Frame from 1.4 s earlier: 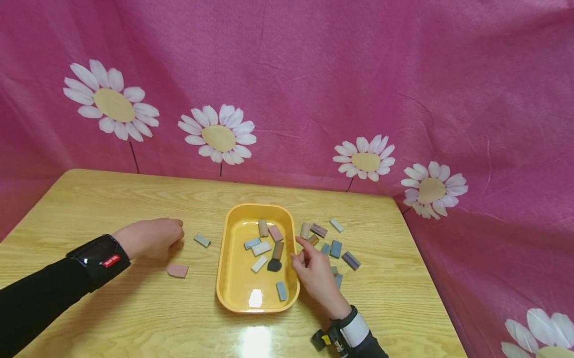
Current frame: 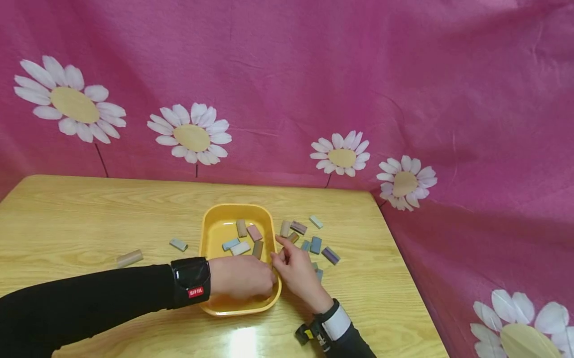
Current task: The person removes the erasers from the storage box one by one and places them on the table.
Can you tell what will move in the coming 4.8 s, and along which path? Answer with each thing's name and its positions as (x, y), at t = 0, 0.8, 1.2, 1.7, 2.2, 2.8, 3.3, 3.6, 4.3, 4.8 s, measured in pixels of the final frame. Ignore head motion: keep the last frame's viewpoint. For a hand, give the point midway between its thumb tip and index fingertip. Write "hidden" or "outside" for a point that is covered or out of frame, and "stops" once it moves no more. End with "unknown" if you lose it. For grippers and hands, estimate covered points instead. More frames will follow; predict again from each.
left hand: (260, 289) (188, 226) (158, 228) (214, 224) (253, 249) (250, 255) (238, 257) (210, 232) (181, 225) (244, 260)

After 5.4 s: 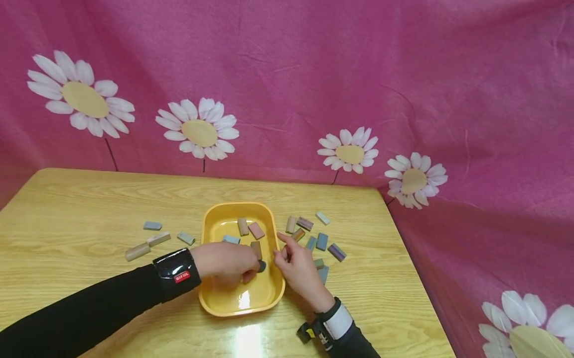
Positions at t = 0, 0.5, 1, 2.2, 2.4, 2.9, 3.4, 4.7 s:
narrow white eraser: (242, 277) (184, 255) (153, 282) hidden hidden (149, 282) stops
brown eraser: (257, 248) (257, 248) (257, 248) hidden hidden (209, 214) (181, 214) (177, 212)
left hand: (245, 271) (193, 252) (167, 272) (267, 251) (265, 249) (219, 217) (191, 214) (256, 268)

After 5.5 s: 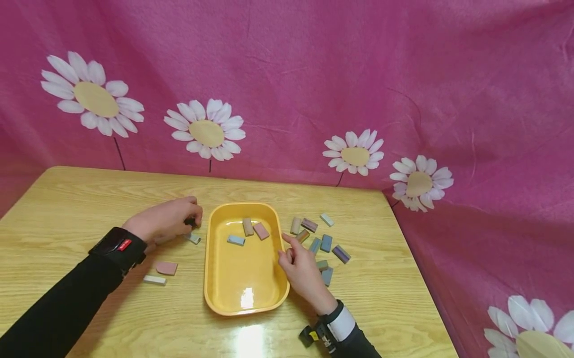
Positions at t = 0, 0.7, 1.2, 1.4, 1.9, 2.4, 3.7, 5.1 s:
pink eraser: (261, 231) (261, 231) hidden hidden hidden (172, 213) (165, 213) (165, 213)
tan eraser: (248, 227) (248, 227) (248, 227) (248, 227) (248, 227) (248, 227) hidden (203, 232)
left hand: (203, 224) (260, 231) (269, 239) (263, 235) (215, 217) (186, 218) (259, 230) (212, 226)

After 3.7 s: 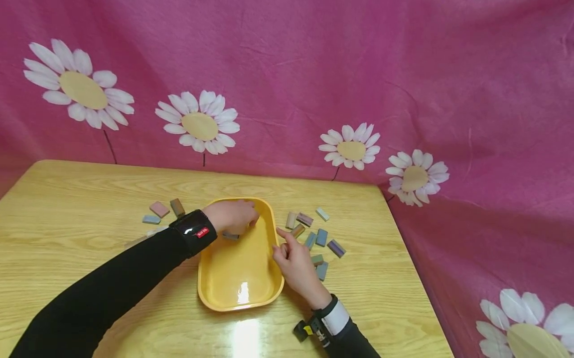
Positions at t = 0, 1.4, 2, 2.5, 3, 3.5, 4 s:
tan eraser: hidden (197, 228) (196, 248) stops
left hand: (254, 225) (206, 222) (221, 222) (267, 241) (267, 241) (230, 228) unknown

